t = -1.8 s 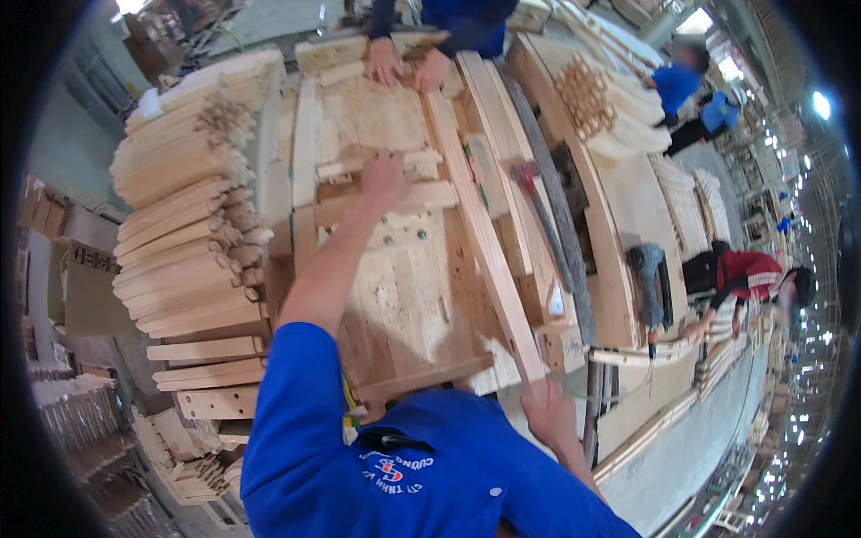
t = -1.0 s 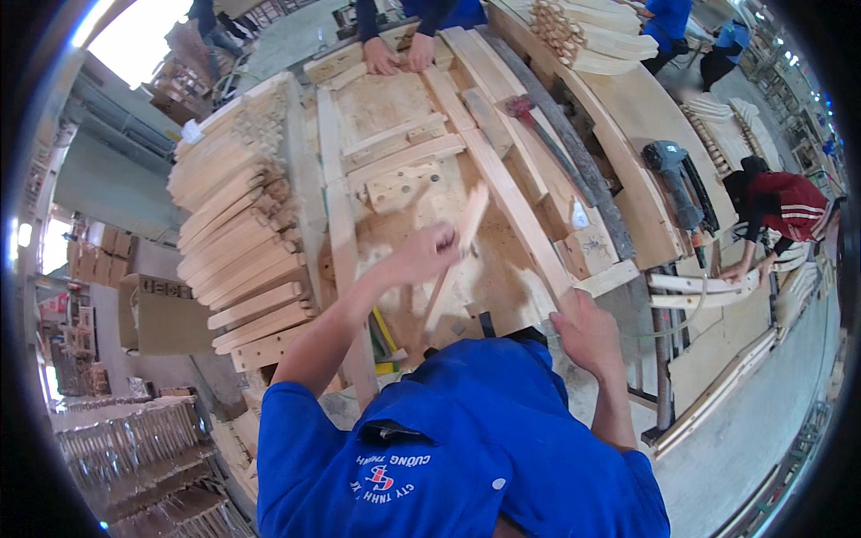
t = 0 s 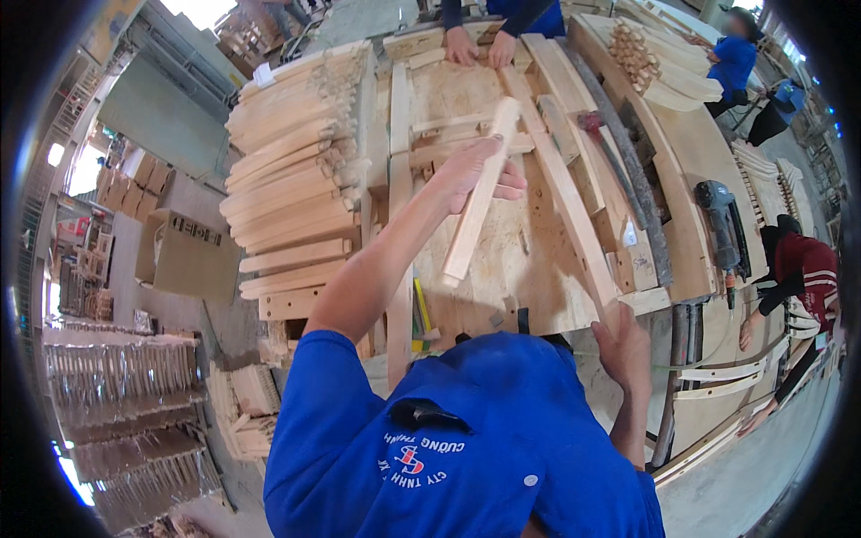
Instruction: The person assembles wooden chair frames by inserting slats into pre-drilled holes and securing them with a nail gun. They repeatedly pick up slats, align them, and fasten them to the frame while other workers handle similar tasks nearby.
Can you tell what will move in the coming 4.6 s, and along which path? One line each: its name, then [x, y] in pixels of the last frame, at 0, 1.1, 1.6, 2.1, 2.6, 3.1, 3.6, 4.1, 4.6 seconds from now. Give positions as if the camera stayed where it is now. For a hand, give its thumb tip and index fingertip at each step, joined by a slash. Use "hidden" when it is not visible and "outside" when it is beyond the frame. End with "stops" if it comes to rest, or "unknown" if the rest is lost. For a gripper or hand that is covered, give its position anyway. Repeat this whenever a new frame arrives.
wooden chair back frame: [457, 151] [468, 147] [471, 148] [475, 146] [474, 147] [470, 144] [470, 144] [474, 151] [474, 158]
narrow wooden slat: [480, 191] [494, 259] [500, 281] [509, 274] [506, 277] stops
left hand: [503, 139]/[510, 156] [537, 242]/[526, 261] [538, 283]/[526, 287] [545, 278]/[529, 286] [542, 278]/[531, 289] [538, 280]/[528, 288] [488, 124]/[477, 119] [498, 125]/[485, 119] [509, 130]/[501, 118]
right hand: [598, 326]/[618, 306] [598, 327]/[618, 305] [594, 327]/[609, 316] [596, 327]/[612, 319] [597, 329]/[614, 318] [595, 328]/[613, 323] [594, 335]/[613, 326] [592, 351]/[616, 333] [592, 356]/[616, 336]

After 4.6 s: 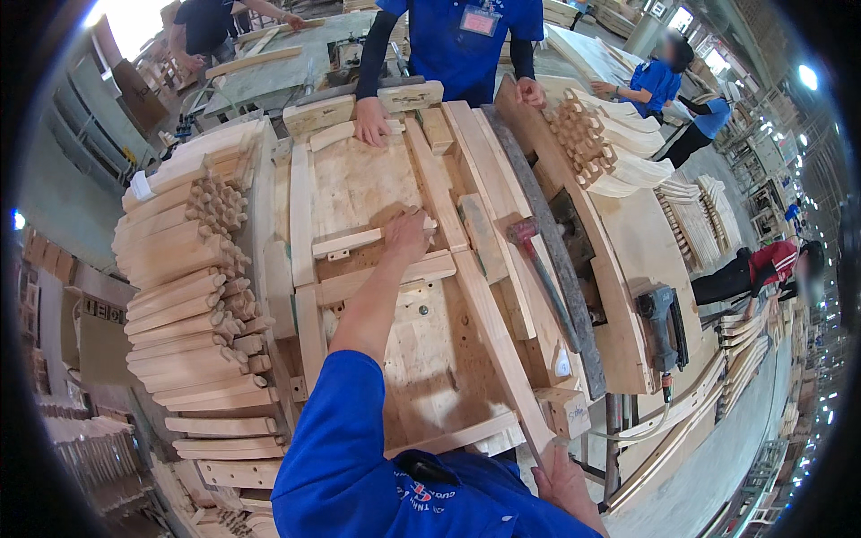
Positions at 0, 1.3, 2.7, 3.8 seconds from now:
wooden chair back frame: [393, 274] [389, 279] [377, 284] [381, 283]
left hand: [432, 232]/[423, 215] [431, 237]/[422, 216] [405, 325]/[384, 260] [417, 317]/[408, 252]

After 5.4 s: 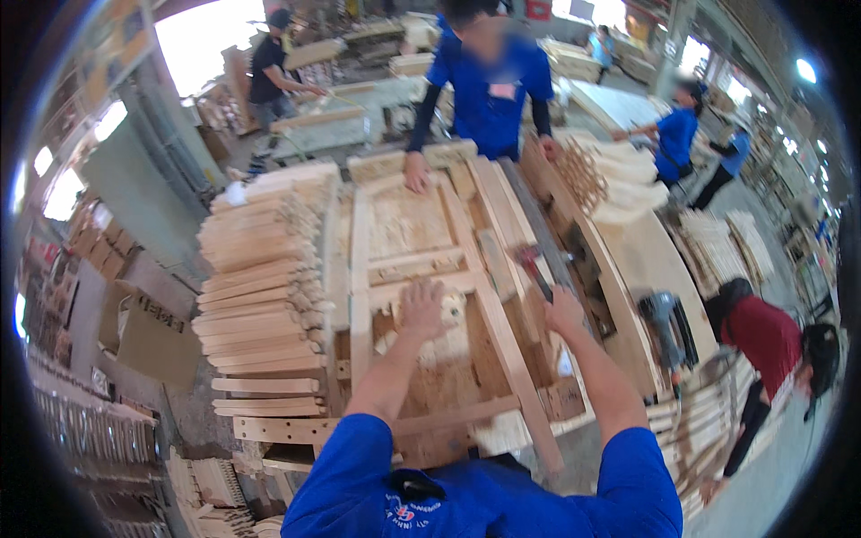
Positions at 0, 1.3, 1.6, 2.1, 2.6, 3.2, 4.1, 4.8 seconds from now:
red-headed hammer: [543, 285] [623, 478] [662, 466] [669, 471] [617, 477] [644, 446] [559, 303] [559, 305]
gray pneumatic nail gun: [666, 330] [666, 330] [666, 330] [666, 330] [666, 330] [666, 330] [666, 330] [665, 310]
left hand: [456, 324]/[439, 281] [481, 388]/[464, 408] [487, 385]/[470, 407] [488, 386]/[471, 408] [490, 383]/[475, 406] [484, 385]/[470, 404] [494, 389]/[480, 402] [495, 357]/[489, 361]
right hand: [542, 302]/[553, 287] [623, 452]/[610, 463] [680, 435]/[668, 439] [685, 442]/[676, 447] [614, 456]/[614, 464] [630, 430]/[631, 433] [552, 301]/[561, 290] [659, 320]/[673, 302]

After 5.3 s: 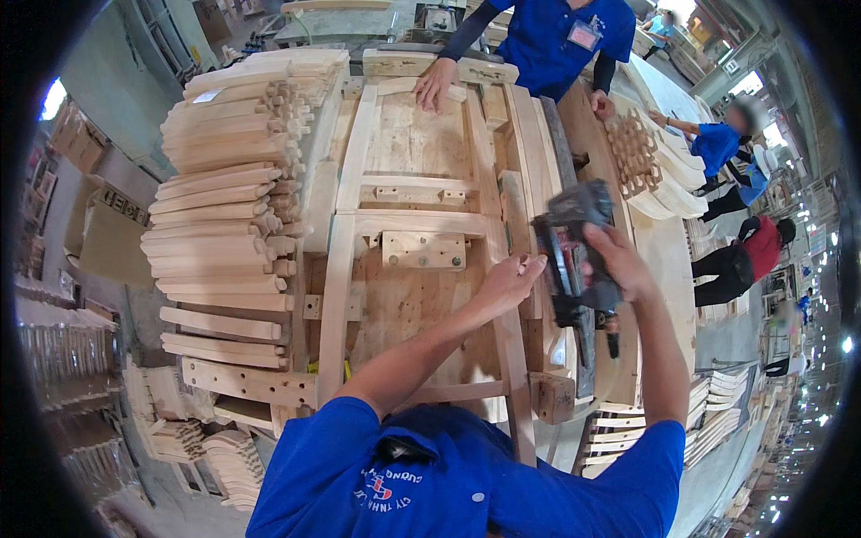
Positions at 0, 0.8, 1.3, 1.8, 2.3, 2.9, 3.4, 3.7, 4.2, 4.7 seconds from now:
gray pneumatic nail gun: [579, 253] [526, 230] [522, 229] [524, 233] [495, 210] [380, 213] [382, 212] [450, 213] [674, 283] [669, 304]
left hand: [541, 261]/[527, 268] [520, 256]/[502, 264] [518, 255]/[504, 265] [522, 256]/[508, 269] [502, 237]/[490, 248] [401, 231]/[405, 244] [399, 230]/[405, 241] [429, 234]/[423, 252] [401, 294]/[391, 286] [352, 328]/[332, 310]
right hand: [590, 225]/[580, 241] [521, 203]/[522, 227] [520, 203]/[520, 227] [521, 205]/[524, 231] [492, 187]/[495, 208] [362, 189]/[380, 210] [361, 193]/[378, 212] [448, 200]/[450, 204] [666, 297]/[681, 280] [662, 305]/[683, 293]

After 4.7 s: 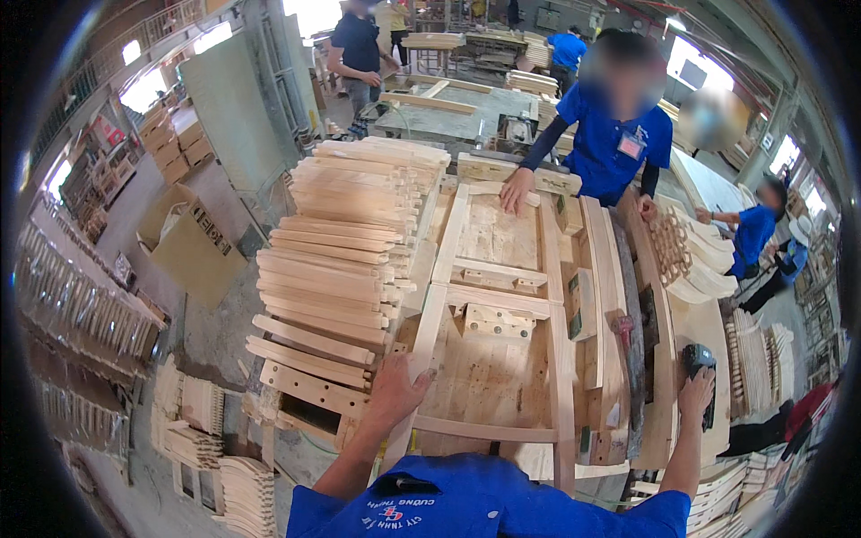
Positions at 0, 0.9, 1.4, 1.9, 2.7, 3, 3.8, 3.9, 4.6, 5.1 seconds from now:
wooden chair back frame: [498, 301] [531, 305] [568, 287] [635, 240] [674, 96] [721, 113] hidden hidden hidden hidden
narrow wooden slat: [484, 432] [484, 431] [508, 415] [550, 371] hidden hidden hidden hidden hidden hidden
left hand: [429, 372]/[414, 356] [427, 358]/[413, 347] [432, 341]/[424, 333] [461, 271]/[453, 261] [575, 121]/[573, 132] [631, 112]/[627, 112] [634, 524]/[631, 519] [635, 528]/[632, 523] outside outside/[627, 529]
right hand: [690, 376]/[709, 362] [566, 464]/[559, 464] [592, 464]/[586, 454] [616, 428]/[610, 428] [682, 411]/[669, 382] outside [620, 523]/[609, 528] [626, 529]/[615, 531] outside outside

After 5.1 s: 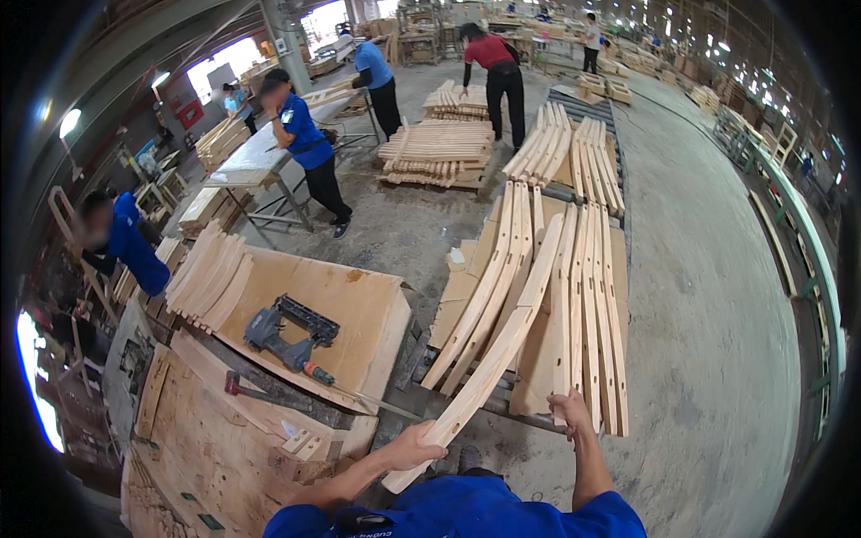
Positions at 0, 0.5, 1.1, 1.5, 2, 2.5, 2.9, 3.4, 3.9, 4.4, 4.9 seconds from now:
long curved wooden rail: [506, 347] [366, 294] [167, 503] [179, 531] [198, 529] [204, 535] [205, 537] [203, 528] [207, 528] [193, 528] [196, 522]
long curved wooden rail: [560, 309] [492, 290] [159, 420] [178, 481] [183, 474] [152, 513] stops
short wide wooden slat: hidden hidden hidden hidden hidden hidden hidden [151, 536] [148, 522] [163, 465] [190, 449]
left hand: [445, 454]/[448, 435] [359, 479]/[347, 434] outside outside outside outside outside outside outside outside outside
right hand: [547, 398]/[550, 392] [523, 402]/[521, 386] [317, 493]/[318, 468] [333, 505]/[338, 490] [349, 489]/[357, 466] [313, 499]/[322, 482] [172, 522]/[167, 515] [148, 515]/[147, 507] [143, 498]/[149, 500] [163, 470]/[168, 471] [193, 441]/[189, 439]

